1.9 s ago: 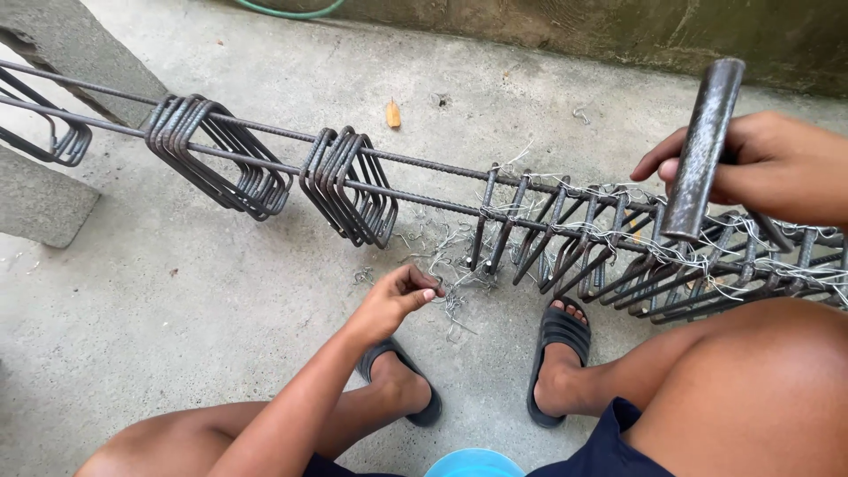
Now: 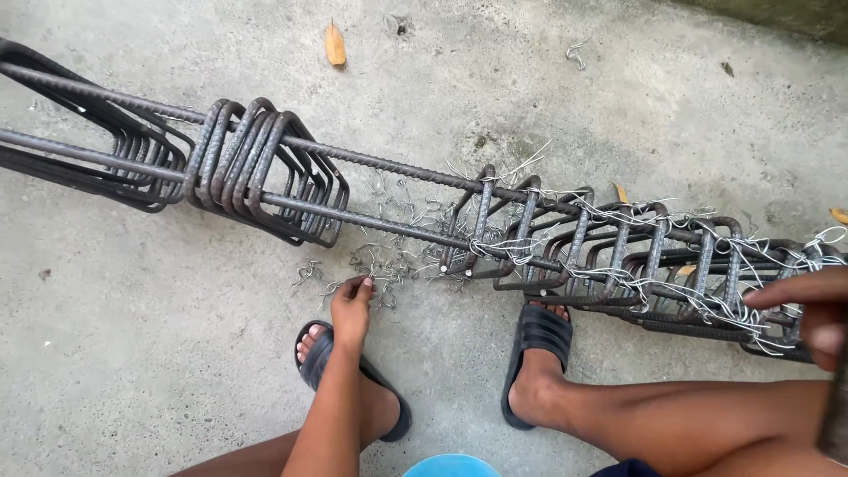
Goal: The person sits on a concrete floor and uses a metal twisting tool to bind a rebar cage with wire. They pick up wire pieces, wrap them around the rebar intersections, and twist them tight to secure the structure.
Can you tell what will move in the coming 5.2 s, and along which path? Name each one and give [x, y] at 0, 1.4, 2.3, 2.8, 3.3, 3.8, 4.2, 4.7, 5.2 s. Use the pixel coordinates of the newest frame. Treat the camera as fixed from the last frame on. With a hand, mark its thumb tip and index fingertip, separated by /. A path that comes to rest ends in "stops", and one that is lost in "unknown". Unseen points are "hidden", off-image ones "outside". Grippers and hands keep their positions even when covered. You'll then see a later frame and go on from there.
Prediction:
T-shaped metal pipe tool: [837, 404] [648, 339] [830, 231] [637, 220] [602, 232] [618, 228] stops
bent piece of tie wire: [370, 282] [530, 394] [467, 352] [396, 198] [532, 172] [623, 212] [600, 238] [531, 314] [531, 400]
left hand: [366, 283]/[369, 279] [480, 319]/[503, 360] [432, 331]/[533, 306] [380, 205]/[383, 257] [493, 181]/[527, 215] [604, 245]/[578, 245] [584, 269]/[568, 279] [521, 333]/[502, 344] [499, 419]/[461, 428]
right hand: [818, 343]/[755, 304] [624, 394]/[623, 347] [817, 327]/[721, 237] [641, 232]/[679, 259] [632, 233]/[653, 230] [643, 238]/[618, 279] [622, 255]/[620, 309] [547, 331]/[577, 376] [557, 434]/[613, 427]

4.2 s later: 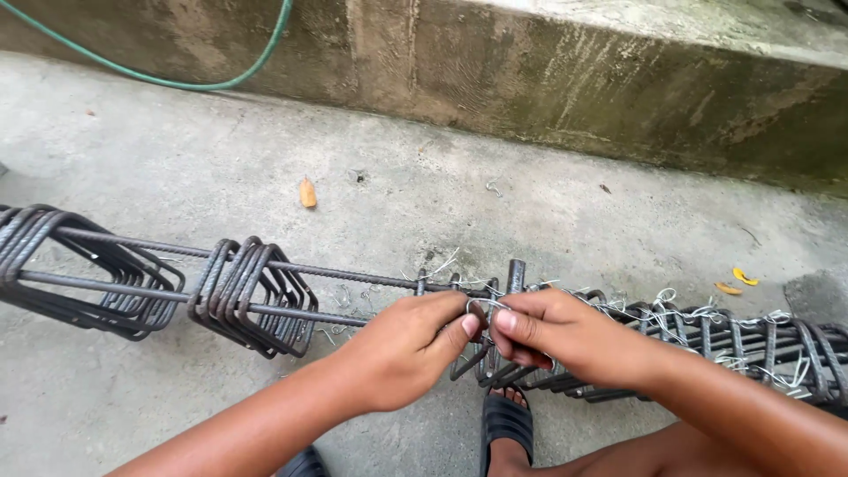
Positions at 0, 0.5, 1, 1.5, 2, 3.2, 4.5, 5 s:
bent piece of tie wire: [482, 305] [450, 366] [461, 439] [460, 397] [465, 423] [450, 355] [423, 274] [449, 420]
left hand: [469, 323]/[466, 334] [441, 377]/[434, 394] [441, 465]/outside [449, 416]/[441, 410] [447, 425]/[435, 426] [441, 372]/[423, 364] [410, 282]/[401, 296] [417, 432]/[396, 427]
right hand: [499, 315]/[511, 355] [461, 376]/[490, 412] [473, 452]/[516, 444] [478, 410]/[505, 433] [470, 433]/[510, 448] [471, 368]/[454, 370] [432, 278]/[431, 264] [476, 422]/[462, 427]

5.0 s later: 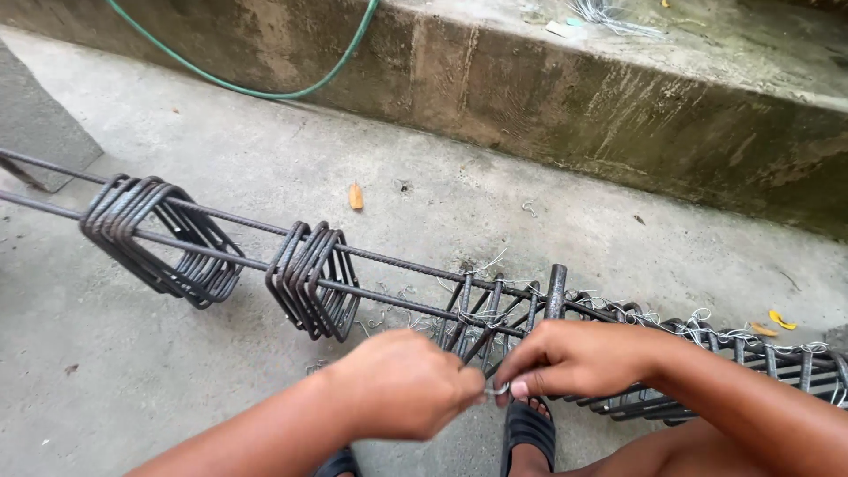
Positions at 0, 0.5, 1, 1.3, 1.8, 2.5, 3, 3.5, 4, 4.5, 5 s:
bent piece of tie wire: [496, 391] [519, 287] [533, 278] [520, 251] [541, 281] [516, 274] [532, 286] [539, 277] [516, 275] [505, 273] [509, 292]
left hand: [467, 397]/[447, 394] [502, 292]/[516, 309] [528, 286]/[523, 316] [522, 263]/[536, 279] [535, 293]/[534, 320] [507, 309]/[494, 322] [505, 237]/[539, 227] [543, 275]/[542, 237] [523, 298]/[521, 262] [504, 303]/[506, 269] [500, 315]/[510, 284]
right hand: [522, 392]/[507, 400] [564, 299]/[545, 303] [542, 285]/[541, 296] [559, 282]/[555, 281] [556, 321]/[551, 324] [589, 322]/[569, 301] [597, 296]/[568, 274] [528, 317]/[538, 300] [547, 310]/[518, 286] [524, 329]/[515, 339] [565, 337]/[551, 342]

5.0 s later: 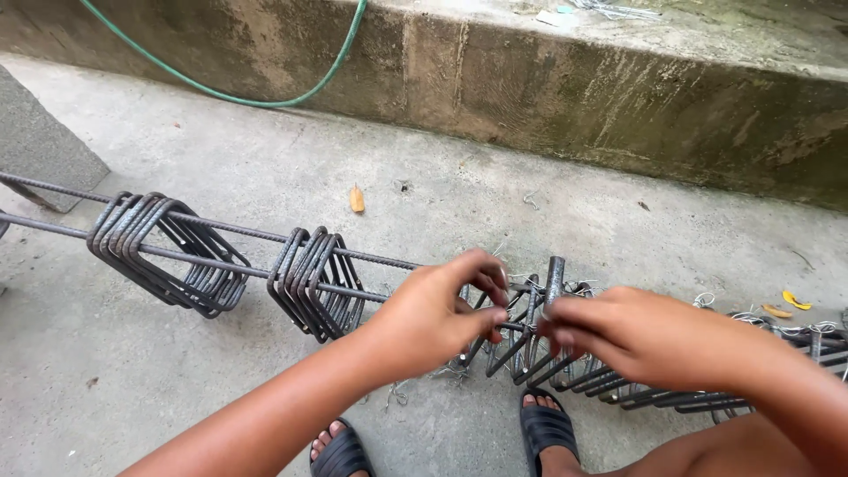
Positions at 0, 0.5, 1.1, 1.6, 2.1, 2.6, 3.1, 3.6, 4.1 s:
bent piece of tie wire: [505, 297] [522, 283] [501, 266] [509, 273] [510, 277] [506, 302] [502, 352] [485, 350] hidden
left hand: [497, 321]/[506, 288] [536, 306]/[537, 233] [493, 285]/[494, 259] [501, 256]/[504, 266] [482, 271]/[500, 275] [472, 290]/[489, 300] [488, 346]/[475, 381] [482, 359]/[464, 359] [496, 410]/[466, 404]
right hand: [566, 339]/[553, 344] [561, 295]/[531, 254] [541, 280]/[513, 272] [527, 278]/[535, 276] [528, 275]/[531, 271] [515, 292]/[518, 289] [516, 363]/[520, 341] [495, 359]/[506, 365] [511, 432]/[548, 417]

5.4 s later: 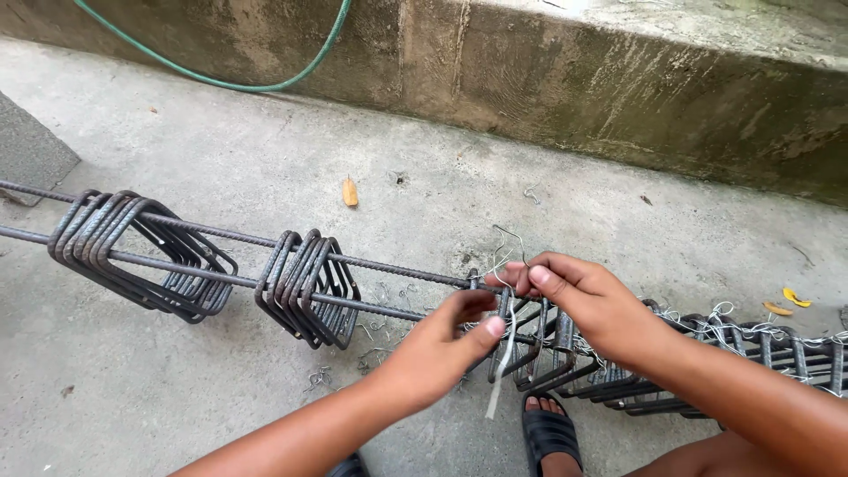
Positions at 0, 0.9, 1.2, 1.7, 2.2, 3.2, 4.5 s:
T-shaped metal pipe tool: [564, 327] [564, 327] [564, 327] [564, 327] [564, 327] [571, 293] [441, 394]
bent piece of tie wire: [510, 291] [546, 317] [550, 321] [561, 302] [543, 319] [495, 333] [423, 425]
left hand: [496, 321]/[489, 299] [532, 342]/[506, 353] [547, 339]/[525, 350] [520, 290]/[549, 341] [528, 329]/[532, 351] [494, 322]/[469, 349] [427, 443]/[425, 465]
right hand: [536, 273]/[524, 302] [588, 282]/[578, 307] [578, 285]/[589, 320] [590, 245]/[588, 303] [610, 240]/[595, 272] [644, 309]/[650, 313] [480, 414]/[493, 426]

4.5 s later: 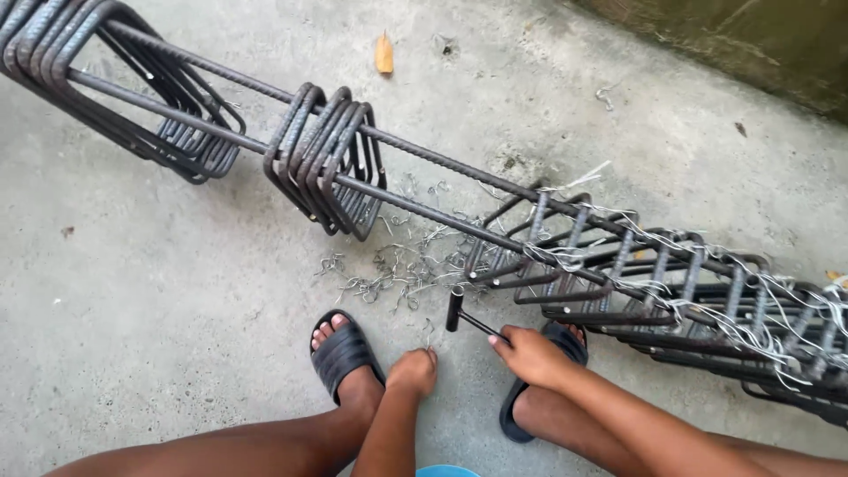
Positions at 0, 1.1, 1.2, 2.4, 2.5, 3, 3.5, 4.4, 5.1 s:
T-shaped metal pipe tool: [456, 311] [429, 313] [443, 295] [437, 321] [430, 327] [431, 329] [433, 324] [439, 309] [439, 305]
bent piece of tie wire: [429, 334] [429, 342] [432, 337] [431, 340] [429, 343] [433, 342] [434, 339] [434, 356] [433, 348]
left hand: [431, 351]/[425, 369] [433, 353]/[432, 368] [433, 354]/[431, 368] [434, 366]/[435, 370] [434, 364]/[435, 367] [434, 361]/[435, 365] [435, 354]/[435, 360] [431, 330]/[430, 343] [431, 337]/[433, 349]
right hand: [495, 340]/[505, 353] [460, 352]/[468, 362] [464, 346]/[472, 353] [465, 364]/[470, 370] [464, 364]/[475, 371] [464, 364]/[477, 369] [464, 362]/[478, 367] [470, 349]/[477, 362] [472, 346]/[484, 355]

